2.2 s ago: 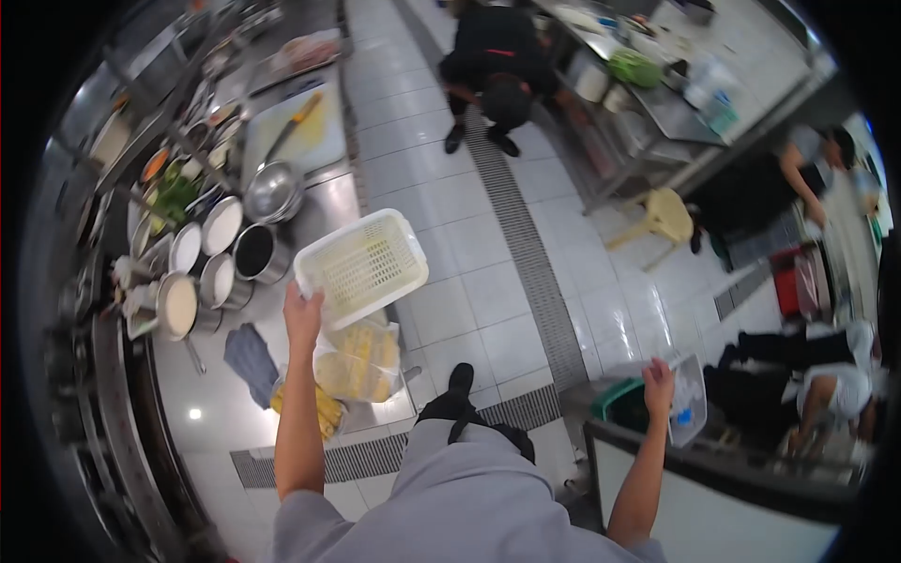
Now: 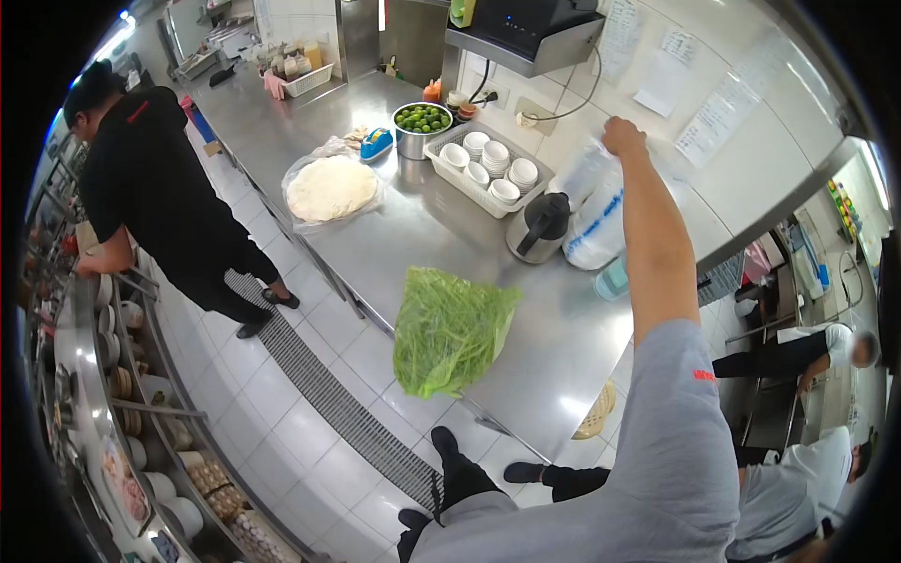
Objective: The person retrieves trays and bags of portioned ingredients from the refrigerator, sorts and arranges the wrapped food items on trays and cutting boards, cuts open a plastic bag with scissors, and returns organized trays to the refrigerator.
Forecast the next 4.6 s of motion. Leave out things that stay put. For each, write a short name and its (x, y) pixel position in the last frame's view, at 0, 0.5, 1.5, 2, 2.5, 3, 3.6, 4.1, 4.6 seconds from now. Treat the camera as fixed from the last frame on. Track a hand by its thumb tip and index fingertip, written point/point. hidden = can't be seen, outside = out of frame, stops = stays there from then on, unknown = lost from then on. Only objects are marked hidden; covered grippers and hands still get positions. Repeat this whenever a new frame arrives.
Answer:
clear plastic liner bag: hidden hidden hidden (598, 43) (247, 562) outside outside outside outside

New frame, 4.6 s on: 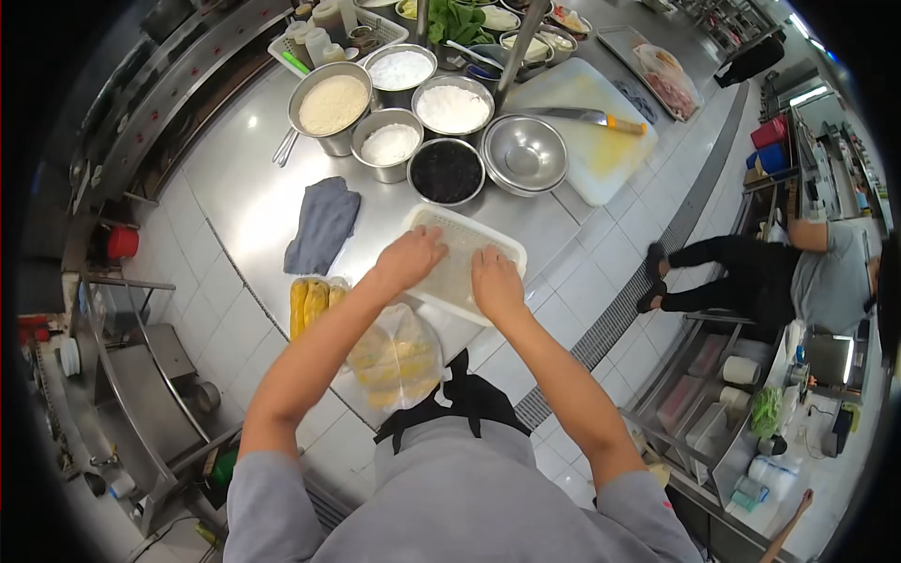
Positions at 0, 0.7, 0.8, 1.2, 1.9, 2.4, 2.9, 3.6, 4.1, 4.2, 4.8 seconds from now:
translucent bag of yellow roll packs: (396, 358) (396, 358) (396, 358) (392, 358) (389, 361) (375, 356) (386, 356) (398, 341) (397, 341) (393, 338) (391, 330)
white plastic bag knot: hidden hidden hidden hidden hidden (363, 362) (399, 360) (383, 351) (397, 342) stops
left hand: (432, 260)/(444, 252) (429, 255)/(433, 246) (437, 250)/(439, 244) (392, 320)/(389, 305) (393, 336)/(396, 305) (345, 309)/(371, 284) (389, 346)/(398, 339) (375, 343)/(384, 330) (384, 342)/(386, 328) stops
right hand: (480, 274)/(481, 260) (475, 265)/(471, 254) (472, 263)/(471, 257) (456, 370)/(447, 372) (441, 376)/(431, 373) (391, 377)/(383, 372) (412, 387)/(411, 372) outside (570, 452)/(582, 444) (579, 390)/(588, 377) (519, 56)/(520, 51)

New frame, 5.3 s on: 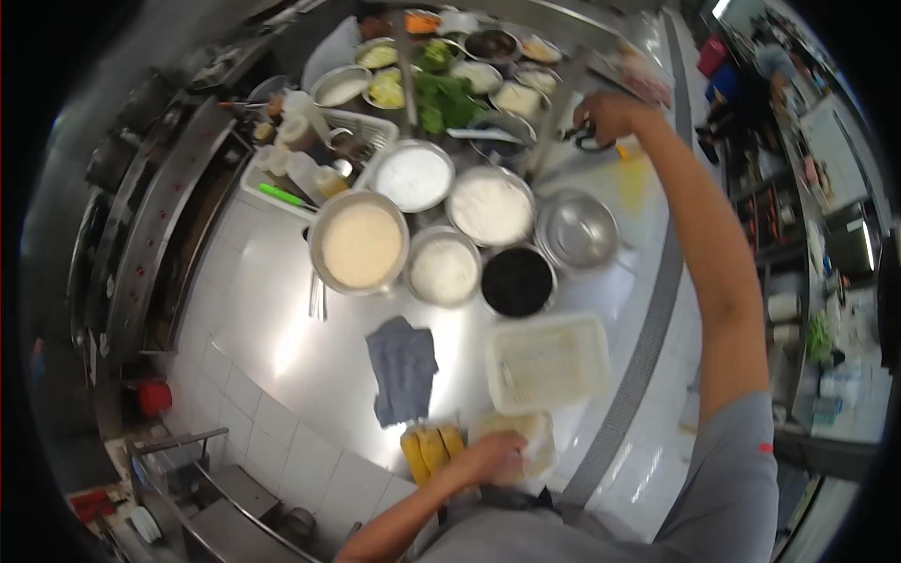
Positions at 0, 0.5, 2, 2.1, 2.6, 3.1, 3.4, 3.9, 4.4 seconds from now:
black-handled scissors: (577, 134) (655, 425) (585, 461) (603, 411) (496, 131) hidden hidden hidden hidden
white plastic bag knot: (537, 443) (546, 431) (518, 437) (476, 441) (406, 453) (564, 447) (656, 477) outside hidden
left hand: (528, 460)/(521, 448) (531, 452)/(529, 445) (499, 461)/(496, 457) (468, 466)/(461, 461) (406, 476)/(397, 471) (560, 439)/(553, 437) (664, 497)/(675, 480) (640, 493)/(649, 481) (605, 485)/(613, 473)
right hand: (608, 143)/(592, 125) (663, 452)/(656, 429) (572, 477)/(592, 452) (592, 438)/(613, 417) (519, 112)/(514, 118) (562, 483)/(571, 447) (651, 478)/(654, 466) outside (651, 539)/(656, 537)

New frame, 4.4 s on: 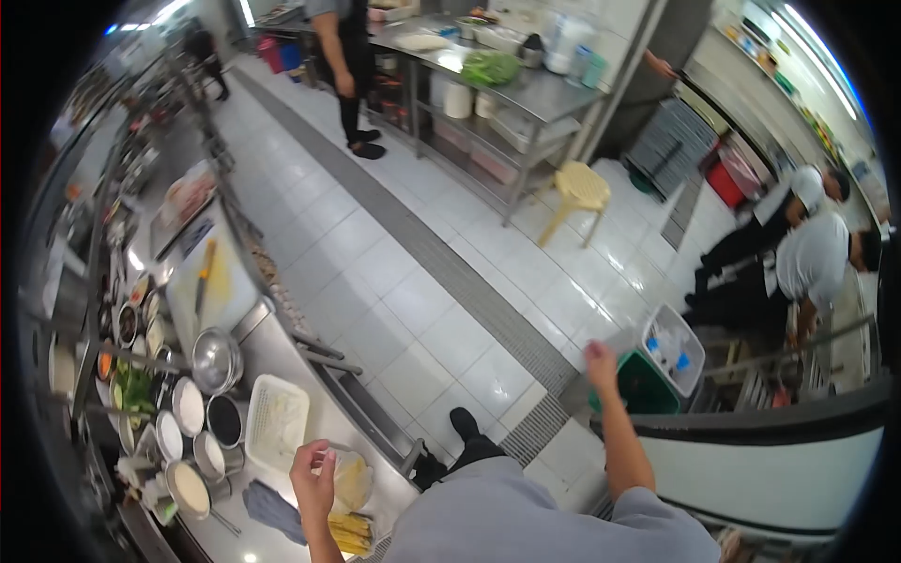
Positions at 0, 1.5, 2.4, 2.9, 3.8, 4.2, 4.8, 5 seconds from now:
translucent bag of yellow roll packs: (351, 480) (308, 497) (281, 518) (245, 539) stops
wrapped pack of yellow rolls: hidden (316, 484) (316, 474) (322, 472) (337, 488) stops
left hand: (332, 456)/(326, 444) (318, 520)/(298, 500) (317, 498)/(291, 479) (319, 490)/(307, 471) (321, 486)/(325, 459) (317, 489)/(326, 464) (311, 483)/(310, 474) (322, 487)/(320, 475)
right hand: (586, 351)/(590, 342) (338, 463)/(320, 450) (339, 466)/(320, 435) (341, 464)/(320, 451) (346, 482)/(329, 457) (351, 484)/(334, 462) stops

